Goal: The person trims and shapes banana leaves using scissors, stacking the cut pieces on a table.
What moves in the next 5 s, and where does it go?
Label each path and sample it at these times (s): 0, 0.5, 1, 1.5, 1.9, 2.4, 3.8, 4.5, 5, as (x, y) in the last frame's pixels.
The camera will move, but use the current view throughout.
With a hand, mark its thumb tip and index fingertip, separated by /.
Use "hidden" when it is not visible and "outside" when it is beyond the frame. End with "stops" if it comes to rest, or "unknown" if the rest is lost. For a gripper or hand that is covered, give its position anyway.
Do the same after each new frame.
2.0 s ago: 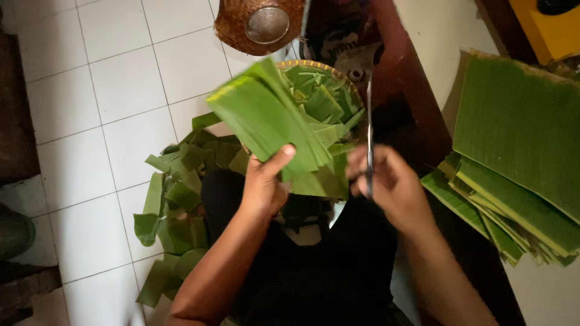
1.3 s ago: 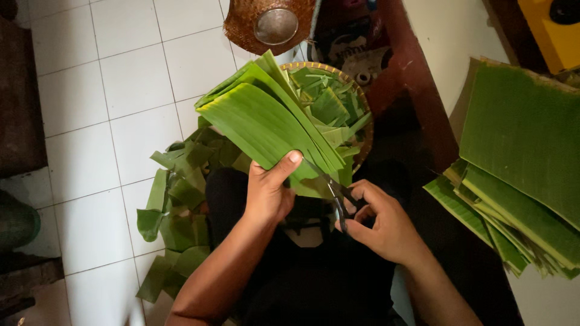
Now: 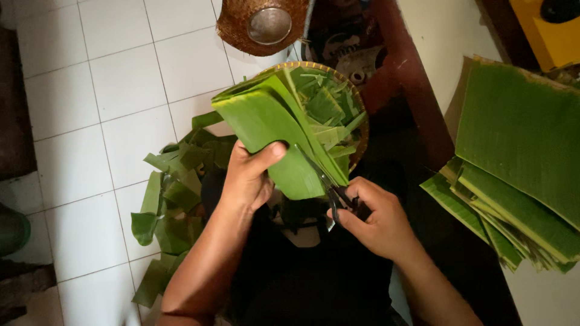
black-handled scissors: (328, 186) (320, 179) (317, 172) (314, 165) (309, 152) (304, 142) (311, 161) (343, 185) (340, 190)
small bunch of banana leaf pieces: (279, 134) (276, 131) (283, 140) (285, 140) (284, 142) (282, 142) (278, 154) (288, 178) (293, 186)
left hand: (281, 147)/(279, 128) (287, 147)/(280, 133) (294, 154)/(289, 141) (294, 152)/(289, 142) (296, 153)/(292, 142) (294, 147)/(289, 137) (297, 163)/(292, 154) (298, 176)/(298, 163) (306, 187)/(308, 174)
right hand: (334, 214)/(348, 209) (324, 207)/(336, 205) (319, 203)/(323, 187) (319, 198)/(320, 185) (312, 184)/(317, 183) (308, 166)/(306, 161) (308, 177)/(313, 169) (357, 223)/(365, 203) (350, 226)/(356, 200)

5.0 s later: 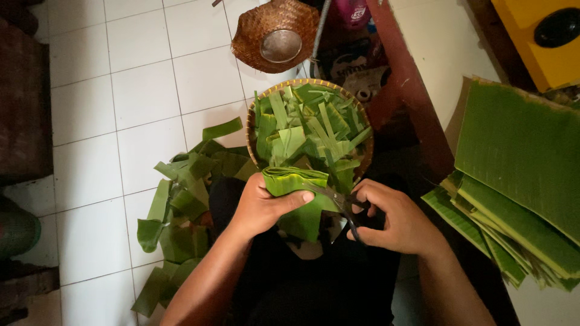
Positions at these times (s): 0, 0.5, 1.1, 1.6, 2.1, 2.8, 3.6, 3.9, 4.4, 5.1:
black-handled scissors: (342, 201) (342, 204) (353, 167) (366, 154) (350, 190) (345, 209) (341, 190) (361, 168) (398, 144) (360, 217)
small bunch of banana leaf pieces: (296, 196) (295, 196) (296, 178) (329, 176) (308, 187) (305, 196) (305, 191) (298, 178) (340, 181) (402, 247)
left hand: (308, 197)/(311, 185) (305, 197)/(304, 194) (307, 181)/(306, 169) (322, 201)/(342, 198) (319, 189)/(320, 178) (316, 202)/(315, 193) (315, 186)/(314, 180) (238, 157)/(288, 142) (293, 164)/(316, 161) (363, 228)/(362, 224)
right hand: (351, 237)/(358, 212) (355, 226)/(359, 213) (349, 187)/(339, 195) (346, 182)/(342, 175) (330, 202)/(340, 195) (357, 246)/(370, 221) (356, 216)/(366, 217) (349, 198)/(354, 185) (383, 171)/(396, 154) (393, 233)/(396, 205)

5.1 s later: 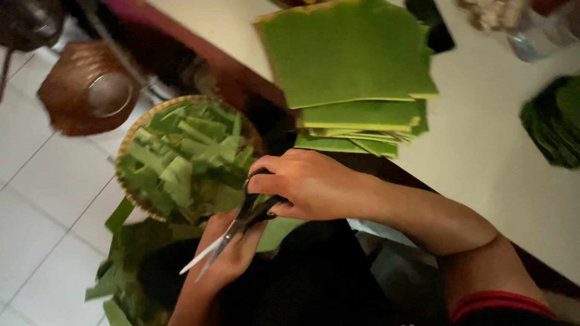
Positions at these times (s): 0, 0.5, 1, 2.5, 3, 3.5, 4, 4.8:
black-handled scissors: (236, 226) (373, 215) hidden (424, 73) (444, 54) (442, 75) (477, 74) (461, 91)
small bunch of banana leaf pieces: (276, 228) (381, 228) outside outside stops
bunch of large banana leaf sheets: (346, 54) (346, 54) (346, 54) (346, 54) (336, 63) (351, 65) (353, 70) (338, 64)
left hand: (262, 222)/(261, 217) (323, 211)/(322, 198) (186, 191)/(194, 188) (333, 127)/(338, 100) (334, 106)/(344, 85) (372, 126)/(377, 99) (358, 120)/(364, 101) (347, 119)/(352, 97)
right hand: (275, 214)/(256, 192) (356, 203)/(343, 177) outside (426, 107)/(431, 94) (435, 93)/(443, 77) (430, 98)/(433, 91) (451, 102)/(451, 99) (439, 122)/(437, 119)

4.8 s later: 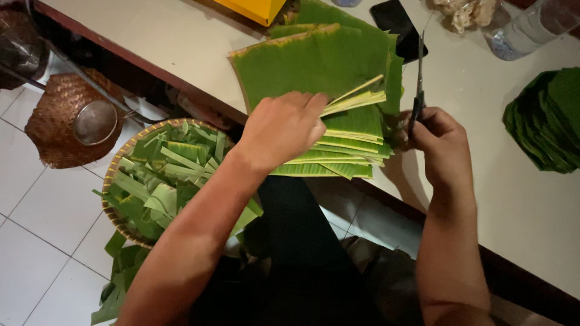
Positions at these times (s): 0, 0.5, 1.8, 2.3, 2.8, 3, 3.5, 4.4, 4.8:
black-handled scissors: (420, 93) (413, 87) hidden (399, 137) hidden hidden hidden hidden hidden
bunch of large banana leaf sheets: (313, 71) (317, 74) (149, 95) (177, 126) (158, 140) (148, 143) (186, 173) (190, 185) (202, 185)
left hand: (318, 126)/(321, 104) (332, 145)/(335, 109) (84, 163)/(87, 153) (105, 252)/(108, 248) (113, 241)/(95, 225) (126, 222)/(111, 212) (161, 206)/(162, 210) (177, 213)/(175, 213) (189, 212)/(175, 206)

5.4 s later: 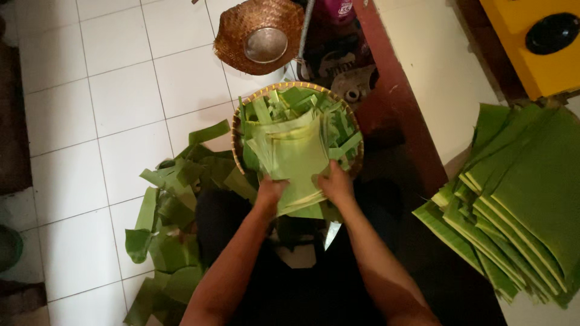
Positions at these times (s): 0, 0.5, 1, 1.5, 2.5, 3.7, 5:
black-handled scissors: hidden hidden hidden hidden hidden outside (402, 243)
bunch of large banana leaf sheets: (295, 161) (271, 136) (263, 127) (270, 133) (319, 146) (308, 185) (282, 223)
left hand: (288, 181)/(285, 173) (299, 170)/(297, 160) (285, 177)/(298, 158) (283, 166)/(284, 144) (321, 224)/(320, 195) (305, 196)/(306, 177) (288, 227)/(295, 208)
right hand: (319, 177)/(327, 163) (316, 177)/(311, 155) (310, 184)/(306, 164) (368, 203)/(380, 157) (361, 190)/(368, 173) (479, 278)/(511, 251) (436, 285)/(449, 223)

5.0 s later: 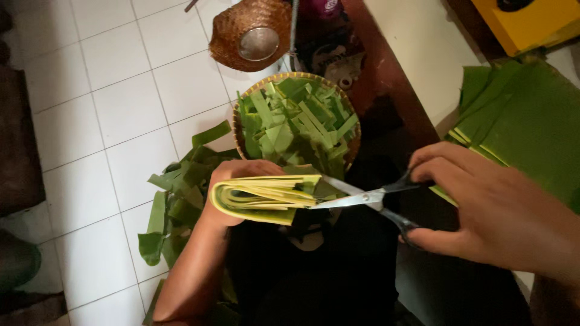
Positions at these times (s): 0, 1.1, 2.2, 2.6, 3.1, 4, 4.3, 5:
black-handled scissors: (373, 197) (335, 188) (330, 179) (326, 173) (327, 171) (329, 173) (328, 170) (337, 172)
bunch of large banana leaf sheets: (266, 197) (271, 184) (270, 174) (278, 170) (275, 167) (283, 168) (292, 171) (291, 168)
left hand: (271, 199)/(277, 182) (277, 195)/(276, 171) (277, 193)/(276, 166) (282, 192)/(283, 164) (278, 190)/(274, 162) (282, 191)/(282, 164) (290, 192)/(290, 170) (290, 192)/(290, 170)
right hand: (415, 238)/(423, 180) (382, 218)/(386, 173) (368, 202)/(373, 165) (364, 200)/(358, 154) (364, 189)/(365, 161) (364, 188)/(363, 158) (358, 199)/(350, 154) (361, 192)/(359, 159)

